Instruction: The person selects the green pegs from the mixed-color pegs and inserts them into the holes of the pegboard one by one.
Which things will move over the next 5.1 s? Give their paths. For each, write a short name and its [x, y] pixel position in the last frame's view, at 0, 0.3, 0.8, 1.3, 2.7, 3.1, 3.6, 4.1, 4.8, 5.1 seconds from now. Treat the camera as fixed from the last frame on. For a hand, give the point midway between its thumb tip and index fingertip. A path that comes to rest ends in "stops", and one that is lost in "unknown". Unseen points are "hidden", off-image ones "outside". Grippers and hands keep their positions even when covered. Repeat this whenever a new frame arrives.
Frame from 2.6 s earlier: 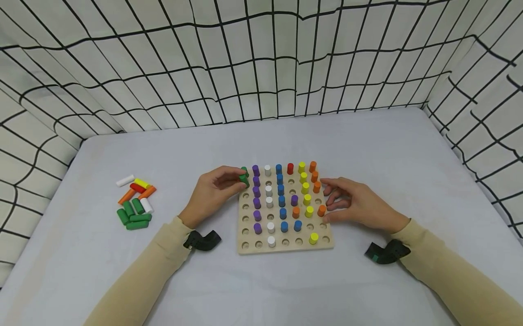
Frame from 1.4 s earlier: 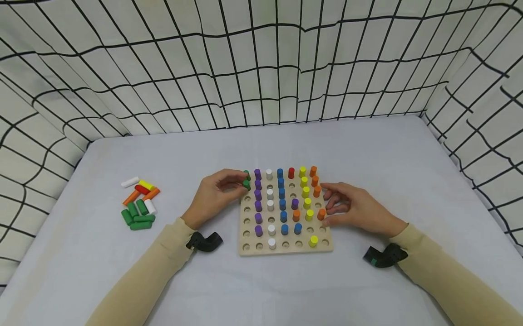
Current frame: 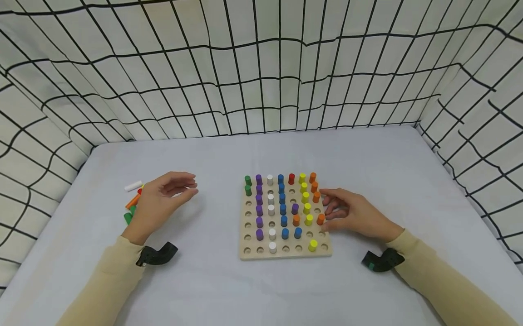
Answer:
left hand: [187, 184] [165, 187] [140, 188] [126, 198] [123, 212] [125, 216] [124, 216] [122, 214] [119, 215] [117, 216]

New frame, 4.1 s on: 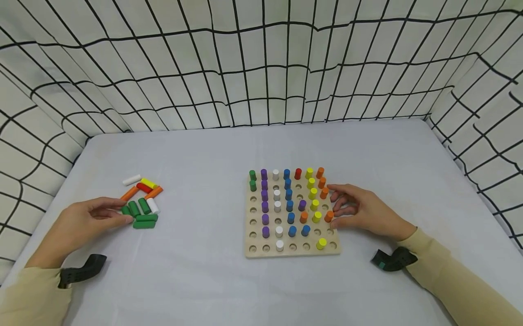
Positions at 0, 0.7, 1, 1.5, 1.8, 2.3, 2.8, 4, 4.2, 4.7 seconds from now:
green peg: [126, 213] [122, 213] [120, 213] [122, 212] [122, 210] [116, 203] [121, 199] [167, 189] [176, 187] [197, 185]
left hand: [120, 210] [117, 211] [115, 212] [120, 212] [120, 211] [115, 205] [117, 199] [160, 189] [168, 189] [187, 187]

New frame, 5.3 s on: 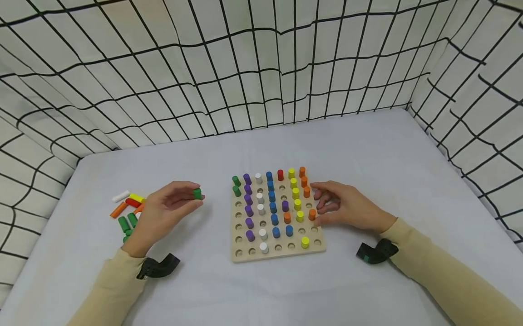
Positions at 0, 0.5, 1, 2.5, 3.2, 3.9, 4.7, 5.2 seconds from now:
green peg: [197, 194] [213, 194] [225, 196] [236, 199] stops
left hand: [191, 196] [206, 197] [218, 198] [229, 201] [225, 202] [200, 205] [146, 198] [118, 201]

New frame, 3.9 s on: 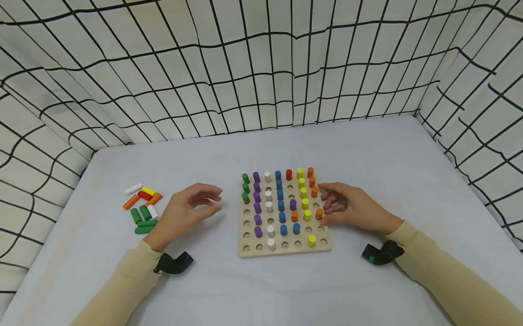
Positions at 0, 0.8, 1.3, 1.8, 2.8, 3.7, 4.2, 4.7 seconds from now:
left hand: [211, 201] [160, 191] [133, 193] [126, 200] [127, 207] [132, 209] [133, 210] [130, 213]

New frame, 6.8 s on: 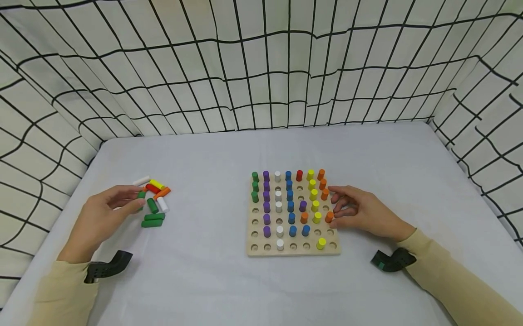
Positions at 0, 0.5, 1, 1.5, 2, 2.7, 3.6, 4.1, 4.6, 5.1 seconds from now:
green peg: [141, 196] [146, 195] [155, 195] [168, 197] [183, 194] [201, 193] [216, 192] [226, 195] [236, 198] [247, 204]
left hand: [136, 195] [140, 194] [148, 193] [161, 194] [176, 191] [193, 190] [208, 188] [218, 192] [229, 196] [239, 203]

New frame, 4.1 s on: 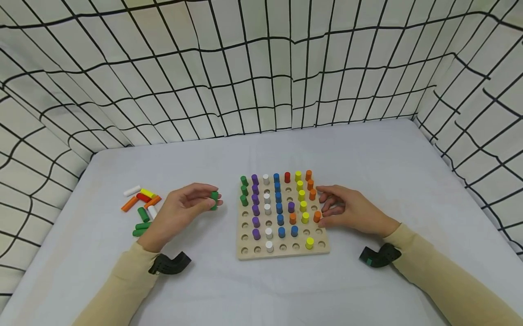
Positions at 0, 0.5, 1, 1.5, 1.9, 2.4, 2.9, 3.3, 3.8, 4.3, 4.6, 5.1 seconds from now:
green peg: [215, 199] [225, 202] [236, 208] [242, 207] stops
left hand: [207, 197] [218, 200] [228, 206] [233, 208] [234, 210] [234, 211] [234, 211] [232, 210] [214, 206] [183, 201] [166, 202] [146, 203]

